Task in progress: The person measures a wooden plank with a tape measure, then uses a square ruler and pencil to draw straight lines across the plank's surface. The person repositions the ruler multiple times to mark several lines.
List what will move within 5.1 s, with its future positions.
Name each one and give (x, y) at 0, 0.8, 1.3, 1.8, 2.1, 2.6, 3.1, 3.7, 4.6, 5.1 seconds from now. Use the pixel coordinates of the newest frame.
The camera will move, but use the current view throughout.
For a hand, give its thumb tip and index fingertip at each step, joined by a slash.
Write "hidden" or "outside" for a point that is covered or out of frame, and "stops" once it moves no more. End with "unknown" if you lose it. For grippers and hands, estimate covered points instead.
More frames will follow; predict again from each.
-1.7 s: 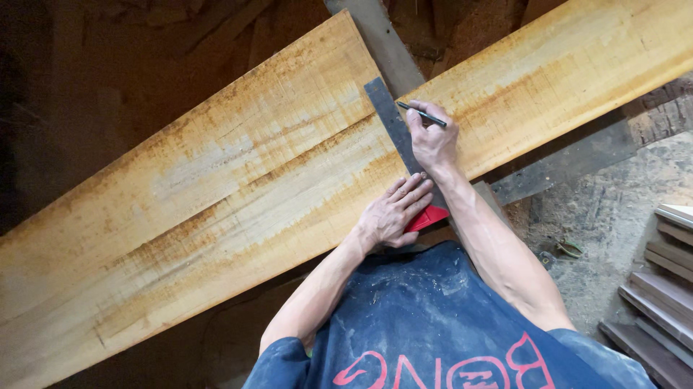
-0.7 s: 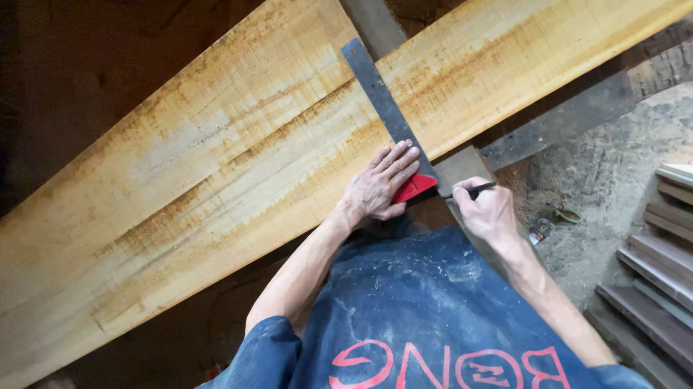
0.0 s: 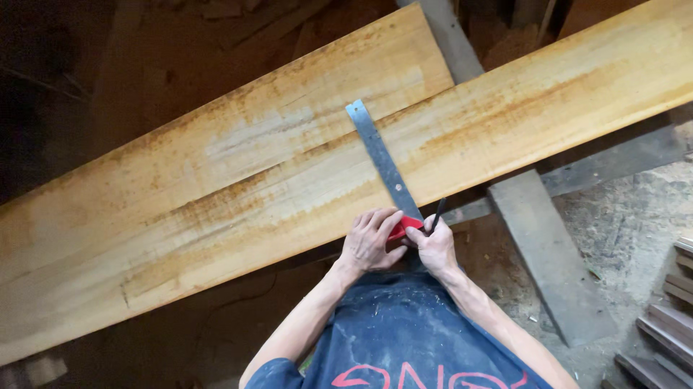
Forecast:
metal try square with red handle: (388, 171) (326, 160) (377, 136) (383, 130) (385, 124) (383, 124) (386, 130) (386, 120) stops
black pencil: (439, 213) (381, 220) (419, 207) (427, 205) (431, 201) (446, 204) (436, 168) (423, 148) (392, 82) (422, 110)
left hand: (401, 247)/(398, 211) (322, 244)/(339, 202) (367, 220)/(388, 177) (377, 211)/(396, 169) (381, 206)/(397, 168) (382, 206)/(398, 166) (386, 213)/(394, 151) stops
right hand: (409, 227)/(426, 231) (357, 217)/(365, 225) (397, 198)/(404, 208) (402, 196)/(410, 205) (405, 192)/(413, 203) (453, 192)/(438, 195) (433, 161)/(429, 156) (417, 140)/(417, 134) (384, 77)/(385, 72) (413, 101)/(415, 98)

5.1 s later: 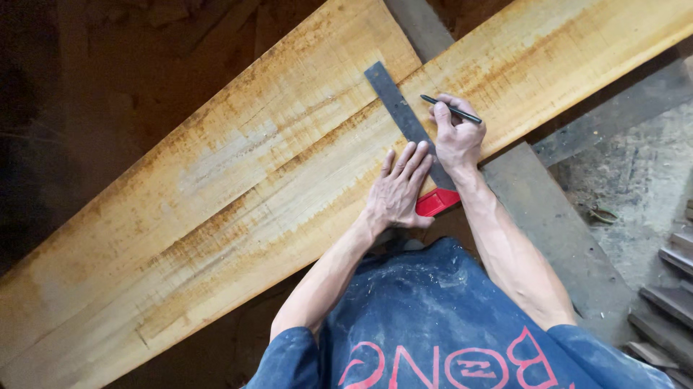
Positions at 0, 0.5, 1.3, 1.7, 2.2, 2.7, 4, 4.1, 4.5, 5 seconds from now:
metal try square with red handle: (412, 128) (410, 130) (414, 132) (417, 149) (317, 221) (248, 249) (252, 252) (254, 252) (249, 258) (248, 261)
black pencil: (452, 109) (415, 84) (455, 132) (479, 208) (387, 256) (305, 294) (308, 298) (312, 296) (356, 286) (232, 241)
left hand: (431, 221)/(429, 154) (431, 223)/(430, 157) (428, 227)/(429, 159) (431, 251)/(419, 188) (352, 302)/(334, 248) (272, 334)/(271, 285) (251, 269)/(225, 232) (252, 269)/(224, 229) (258, 271)/(227, 228) (258, 274)/(227, 229)
right hand: (440, 102)/(440, 97) (405, 82)/(404, 77) (445, 128)/(446, 129) (439, 216)/(456, 218) (358, 265)/(372, 265) (282, 299)/(293, 305) (287, 304)/(296, 308) (290, 301)/(300, 305) (353, 279)/(346, 276) (225, 240)/(225, 232)

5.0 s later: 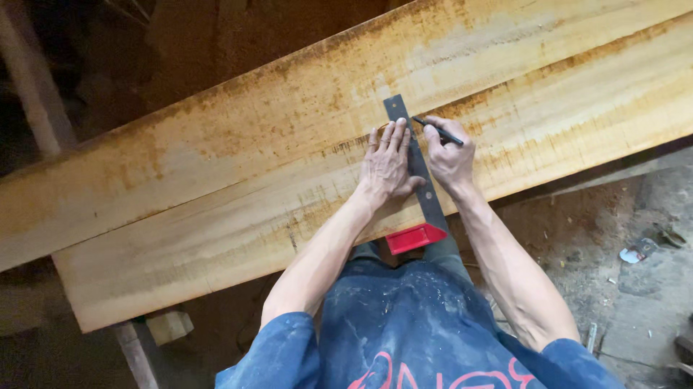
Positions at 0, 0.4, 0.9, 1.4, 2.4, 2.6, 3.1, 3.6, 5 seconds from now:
metal try square with red handle: (417, 168) (419, 166) (417, 168) (425, 170) (412, 171) (410, 173) (406, 172) (412, 172) (395, 167)
black pencil: (437, 131) (438, 140) (434, 137) (436, 113) (490, 203) (482, 204) (470, 179) (474, 180) (427, 140)
left hand: (424, 184)/(405, 128) (424, 185)/(408, 128) (420, 185)/(404, 128) (426, 189)/(409, 131) (418, 186)/(399, 131) (417, 186)/(397, 131) (413, 189)/(392, 134) (418, 186)/(398, 133) (408, 177)/(380, 149)
right hand: (430, 128)/(430, 121) (430, 136)/(428, 130) (426, 135)/(425, 130) (432, 117)/(428, 113) (485, 198)/(470, 216) (472, 199)/(460, 217) (472, 168)/(451, 174) (470, 172)/(456, 184) (420, 136)/(417, 133)

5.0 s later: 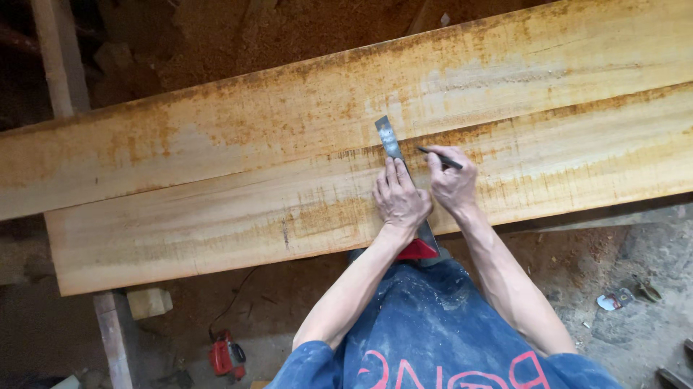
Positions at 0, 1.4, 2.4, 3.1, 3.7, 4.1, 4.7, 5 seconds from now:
metal try square with red handle: (405, 178) (396, 176) (389, 184) (384, 185) (381, 185) (384, 187) (383, 185) (380, 182)
black pencil: (441, 158) (430, 239) (422, 245) (416, 174) (394, 140) (396, 169) (396, 139) (421, 177)
left hand: (416, 191)/(394, 159) (382, 261)/(399, 216) (394, 203)/(377, 145) (388, 210)/(373, 141) stops
right hand: (435, 154)/(432, 150) (404, 243)/(417, 244) (396, 245)/(408, 248) (411, 170)/(409, 164) (388, 138)/(388, 131) (392, 166)/(389, 160) (387, 136)/(384, 135) (410, 172)/(407, 167)

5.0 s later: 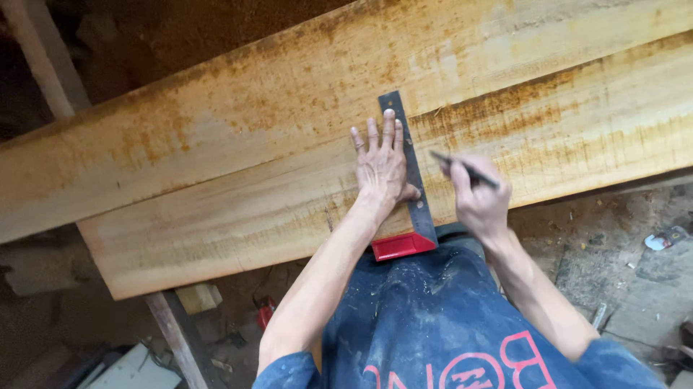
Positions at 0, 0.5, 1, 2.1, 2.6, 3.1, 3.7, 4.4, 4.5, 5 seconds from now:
metal try square with red handle: (412, 170) (411, 172) (409, 174) (379, 181) (381, 176) (382, 178) (383, 179) (391, 177) (391, 174) (409, 184)
black pencil: (465, 170) (426, 120) (465, 177) (455, 162) (433, 106) (441, 128) (509, 110) (518, 133) (525, 133) (449, 234)
left hand: (417, 202)/(395, 120) (414, 202)/(396, 120) (429, 188)/(392, 124) (382, 181)/(372, 173) (388, 178)/(377, 174) (386, 177)/(377, 172) (390, 178)/(381, 174) (396, 175)/(386, 171) (396, 173)/(388, 169) (411, 172)/(405, 167)
right hand: (452, 164)/(447, 158) (417, 118)/(416, 112) (451, 173)/(450, 166) (445, 161)/(444, 159) (423, 106)/(421, 96) (428, 126)/(425, 122) (501, 102)/(500, 97) (505, 132)/(503, 126) (519, 124)/(515, 121) (429, 241)/(435, 230)

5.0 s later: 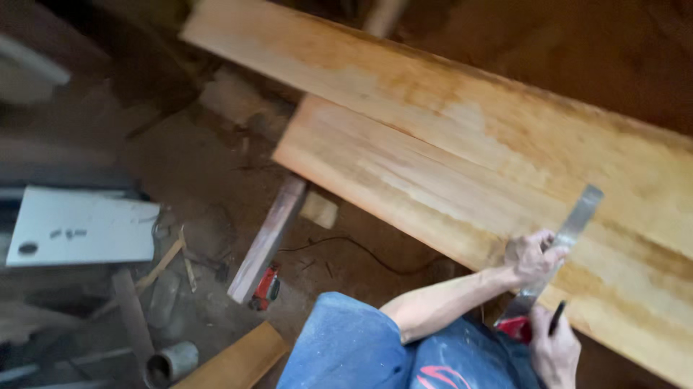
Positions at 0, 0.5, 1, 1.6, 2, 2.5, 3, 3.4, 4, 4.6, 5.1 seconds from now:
metal try square with red handle: (554, 257) (444, 228) (382, 190) (310, 153) (304, 146) (287, 151) (285, 149) (278, 145) stops
black pencil: (556, 319) (433, 289) (361, 239) (325, 167) (330, 151) (337, 131) (323, 101) (313, 85) (286, 76) (276, 77) (277, 65)
left hand: (568, 249)/(557, 244) (415, 230)/(430, 236) (356, 232)/(361, 233) (292, 191)/(299, 194) (294, 186)/(290, 189) (276, 193)/(276, 197) (274, 191)/(275, 200) (270, 187)/(273, 196) stops
right hand: (536, 309)/(538, 307) (408, 300)/(431, 293) (347, 255)/(356, 241) (314, 183)/(328, 181) (316, 167)/(329, 170) (324, 143)/(331, 149) (317, 94)/(316, 105) (305, 83)/(307, 86) (278, 80)/(285, 83) (267, 82)/(276, 85) (276, 74)/(277, 74)

